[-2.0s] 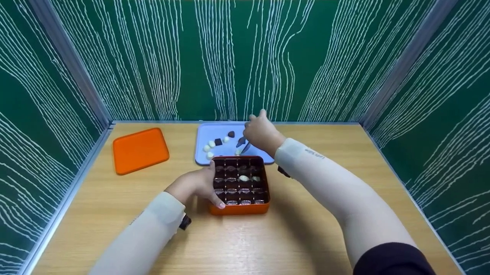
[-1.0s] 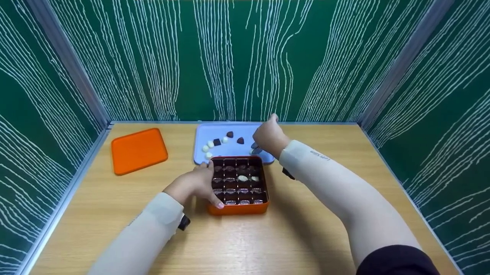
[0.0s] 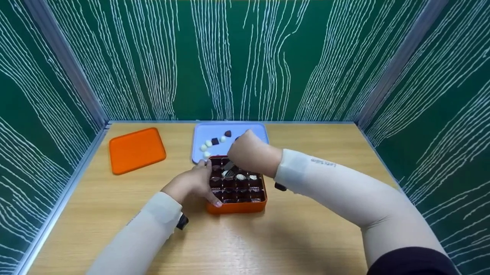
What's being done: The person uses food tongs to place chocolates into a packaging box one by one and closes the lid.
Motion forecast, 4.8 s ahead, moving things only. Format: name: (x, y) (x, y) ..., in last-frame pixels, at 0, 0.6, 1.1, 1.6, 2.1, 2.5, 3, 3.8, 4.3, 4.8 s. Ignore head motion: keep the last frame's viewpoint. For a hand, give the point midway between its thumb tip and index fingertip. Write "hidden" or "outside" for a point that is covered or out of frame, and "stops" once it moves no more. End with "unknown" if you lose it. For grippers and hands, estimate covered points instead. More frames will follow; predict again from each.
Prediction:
metal food tongs: (230, 167) (227, 173) (226, 175) (225, 171) (256, 143) (261, 142) (262, 145) (264, 148) (269, 148) (263, 144)
oval white chocolate: (224, 173) hidden hidden hidden (248, 147) (253, 148) (252, 148) (260, 149) stops
right hand: (255, 158) (251, 163) (250, 165) (248, 160) (277, 138) (283, 140) (283, 145) (289, 149) (291, 147) (285, 137)

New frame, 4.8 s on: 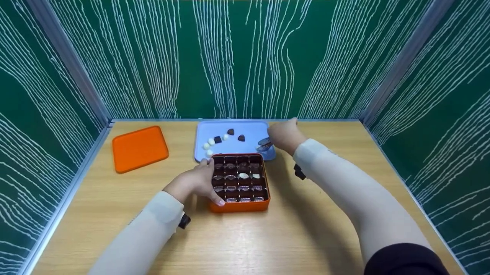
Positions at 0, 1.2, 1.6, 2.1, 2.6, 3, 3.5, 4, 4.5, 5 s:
metal food tongs: (266, 143) (234, 164) (232, 170) (230, 174) (230, 173) (232, 168) (237, 163) (248, 145) (243, 150) (251, 140)
oval white chocolate: (260, 147) (227, 168) (227, 173) (228, 174) (230, 176) (231, 177) stops
oval white chocolate: hidden hidden hidden hidden hidden hidden hidden (239, 156) (238, 155) (241, 143)
right hand: (289, 136) (259, 155) (254, 160) (253, 162) (250, 161) (252, 157) (255, 155) (265, 144) (254, 146) (268, 138)

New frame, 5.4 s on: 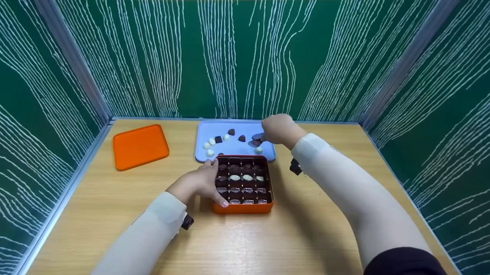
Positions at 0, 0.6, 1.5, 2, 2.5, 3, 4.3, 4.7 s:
metal food tongs: (258, 139) (265, 148) (262, 145) (244, 144) (228, 165) (221, 171) (240, 140) (237, 144)
oval white chocolate: (259, 150) (258, 150) (255, 147) (235, 147) (221, 170) hidden (223, 178) (223, 181)
right hand: (276, 138) (279, 145) (278, 142) (263, 144) (246, 161) (239, 162) (257, 141) (255, 144)

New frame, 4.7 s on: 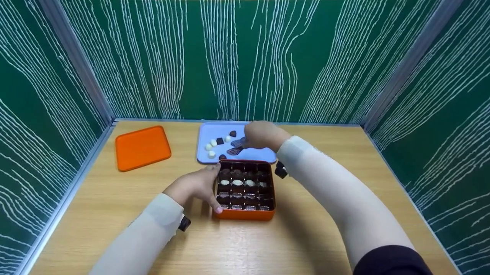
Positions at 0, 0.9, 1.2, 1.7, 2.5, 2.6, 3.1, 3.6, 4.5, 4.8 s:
metal food tongs: (239, 146) (243, 147) (260, 139) (273, 156) (268, 179) (267, 179) (266, 176) (256, 139) (249, 139) (249, 140)
brown chocolate piece: (222, 157) (238, 152) (255, 142) (264, 161) (264, 186) stops
right hand: (257, 146) (257, 145) (278, 139) (289, 158) (287, 177) (286, 177) (285, 176) (275, 144) (265, 142) (266, 142)

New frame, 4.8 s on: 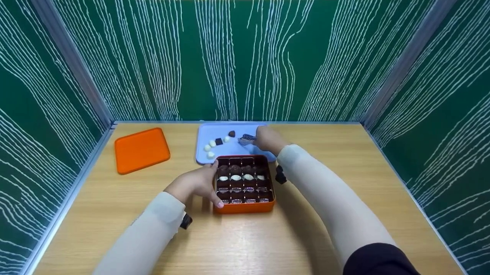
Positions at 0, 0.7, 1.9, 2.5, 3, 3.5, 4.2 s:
metal food tongs: (248, 140) (265, 144) (264, 144) (263, 143) (268, 145) (267, 148) (264, 145)
triangular dark chocolate: (243, 141) (253, 155) (259, 146) stops
right hand: (265, 142) (282, 147) (283, 147) (279, 146) (287, 148) (287, 149) (281, 146)

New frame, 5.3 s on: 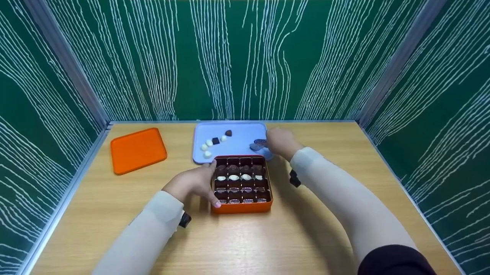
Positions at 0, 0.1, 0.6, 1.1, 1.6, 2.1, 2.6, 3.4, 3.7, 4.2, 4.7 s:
metal food tongs: (260, 144) (260, 144) (263, 142) (259, 147) (254, 175) (248, 184) (248, 180) (238, 137) (225, 136) (218, 139) (247, 144)
triangular dark chocolate: (254, 146) (254, 146) (257, 145) (252, 152) (247, 180) (247, 187) stops
square dark chocolate: (215, 141) (215, 141) (215, 141) (215, 141) (215, 141) (215, 141) (215, 141) (215, 141) (215, 141) (214, 140) (243, 147)
right hand: (278, 143) (278, 143) (282, 142) (279, 149) (273, 173) (268, 173) (267, 175) (256, 141) (242, 138) (235, 139) (267, 138)

